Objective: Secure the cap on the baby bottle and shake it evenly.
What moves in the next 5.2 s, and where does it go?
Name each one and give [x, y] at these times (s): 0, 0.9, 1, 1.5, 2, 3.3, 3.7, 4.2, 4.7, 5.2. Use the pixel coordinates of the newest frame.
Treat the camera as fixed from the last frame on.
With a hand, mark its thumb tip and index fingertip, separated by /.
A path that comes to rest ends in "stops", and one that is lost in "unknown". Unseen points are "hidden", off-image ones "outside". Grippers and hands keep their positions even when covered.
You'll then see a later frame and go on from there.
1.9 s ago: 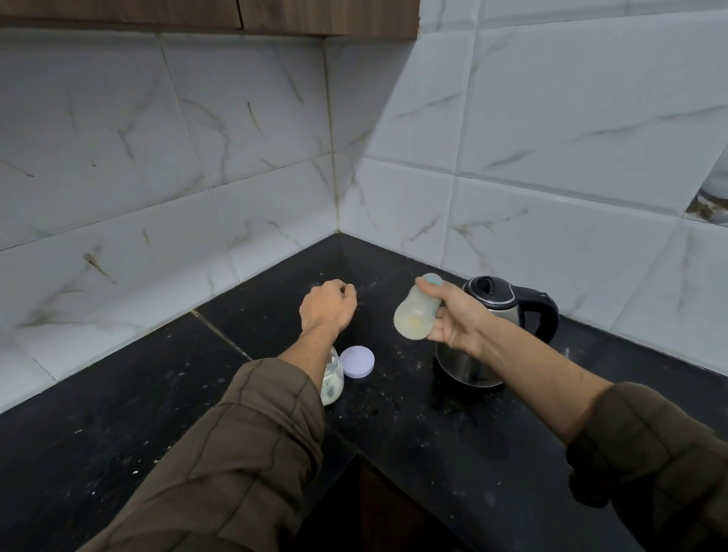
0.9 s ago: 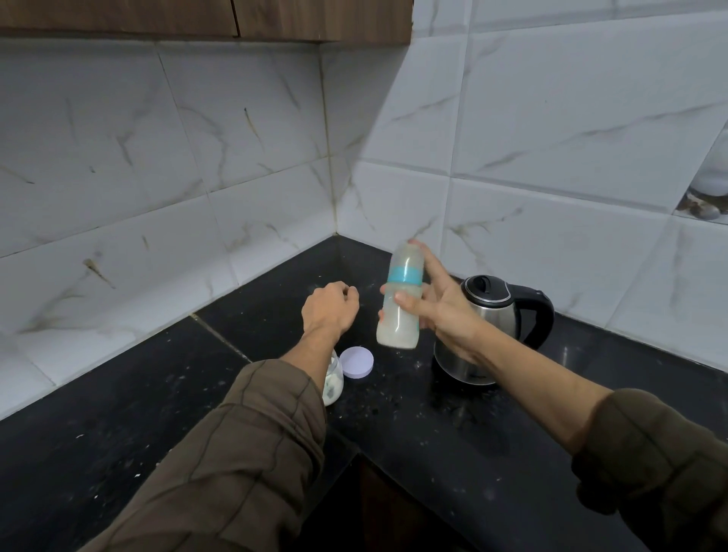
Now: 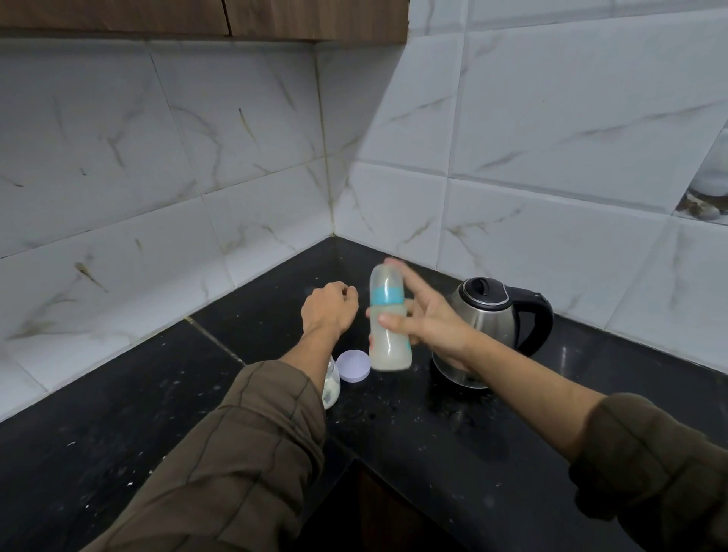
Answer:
baby bottle with teal collar: [389, 319] [397, 348] [391, 363] [394, 347] [401, 332] [396, 316] [396, 330] [396, 332] [397, 337] [396, 358]
right hand: [379, 323]/[385, 265] [383, 325]/[388, 320] [376, 340]/[378, 326] [379, 329]/[383, 311] [394, 308]/[403, 302] [386, 311]/[403, 267] [386, 321]/[399, 286] [387, 307]/[396, 304] [385, 315]/[391, 318] [380, 339]/[382, 336]

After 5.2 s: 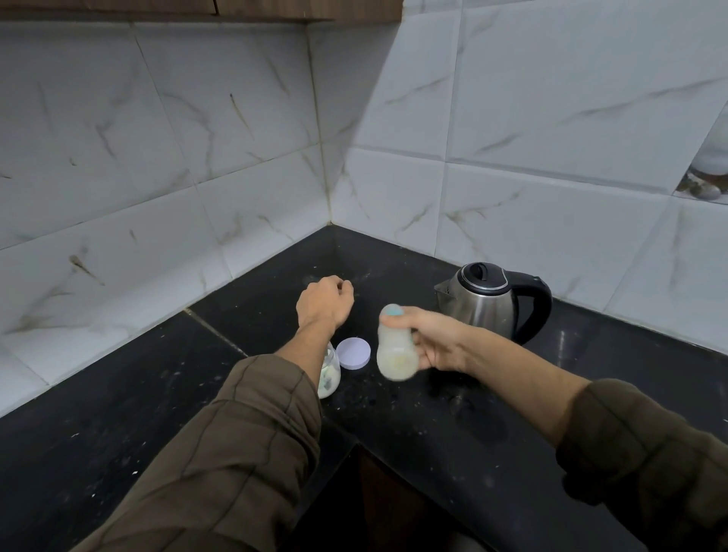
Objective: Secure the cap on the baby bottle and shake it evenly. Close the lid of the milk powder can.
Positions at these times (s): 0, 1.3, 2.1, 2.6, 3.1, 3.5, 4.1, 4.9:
baby bottle with teal collar: [396, 344] [388, 337] [397, 329] [390, 350] [394, 330] [394, 343] [396, 337] [386, 356]
left hand: [343, 280]/[342, 290] [338, 279]/[338, 289] [337, 276]/[337, 287] [335, 280]/[335, 290] [337, 278]/[336, 288] [336, 281]/[337, 291] [339, 290]/[339, 300] [330, 288]/[328, 294]
right hand: [379, 325]/[381, 322] [377, 321]/[381, 296] [384, 305]/[390, 305] [374, 324]/[375, 321] [379, 307]/[380, 306] [378, 326]/[384, 312] [383, 347]/[407, 318] [383, 316]/[404, 284]

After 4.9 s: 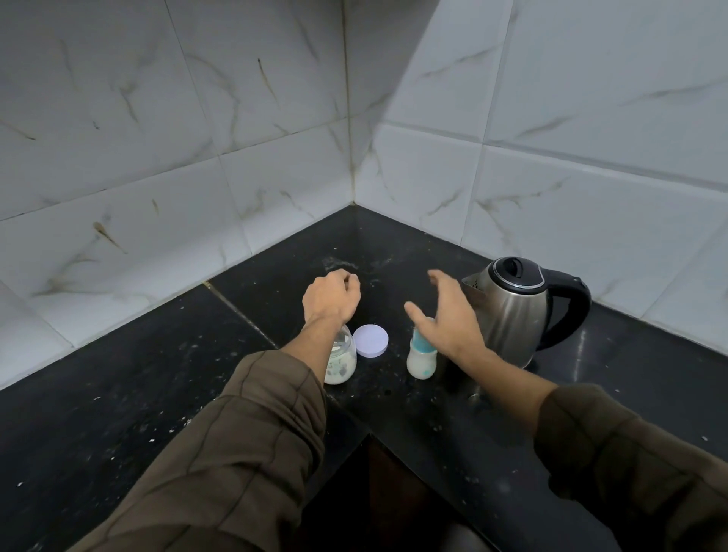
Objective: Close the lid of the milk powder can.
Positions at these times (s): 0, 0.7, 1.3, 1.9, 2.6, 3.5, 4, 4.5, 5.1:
round lavender lid: [370, 339] [365, 341] [341, 285] [327, 321] [326, 335] [321, 337] stops
left hand: [352, 274]/[349, 279] [307, 277]/[305, 278] [305, 279]/[303, 279] [307, 355]/[299, 320] [343, 369]/[318, 335] stops
right hand: [406, 308]/[430, 275] [376, 353]/[347, 320] [334, 303]/[335, 273] [324, 344]/[345, 326] [320, 358]/[330, 313] [327, 360]/[329, 334] [313, 358]/[321, 320] [317, 354]/[332, 325] [311, 344]/[337, 324]

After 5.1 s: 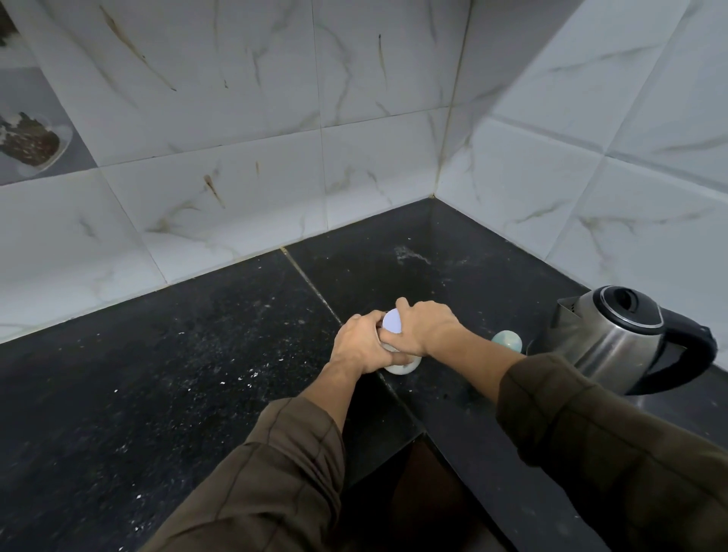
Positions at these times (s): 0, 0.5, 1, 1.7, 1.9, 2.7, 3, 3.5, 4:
round lavender lid: [392, 322] [394, 323] [397, 318] [396, 322] [403, 324] [400, 320] [399, 321] [458, 282] [495, 296]
glass milk powder jar: [403, 361] [403, 362] [404, 359] [405, 361] [405, 353] [405, 355] [405, 355] [458, 311] [492, 323]
left hand: [414, 360]/[390, 324] [415, 359]/[388, 321] [413, 356]/[389, 318] [415, 359]/[389, 321] [415, 358]/[392, 320] [415, 358]/[389, 322] [415, 358]/[388, 322] [437, 303]/[403, 274] [464, 283]/[449, 271]
right hand: [383, 330]/[409, 316] [383, 331]/[408, 311] [383, 332]/[409, 312] [387, 335]/[417, 328] [390, 314]/[433, 326] [389, 333]/[424, 321] [397, 337]/[416, 324] [451, 298]/[468, 279] [490, 310]/[505, 294]

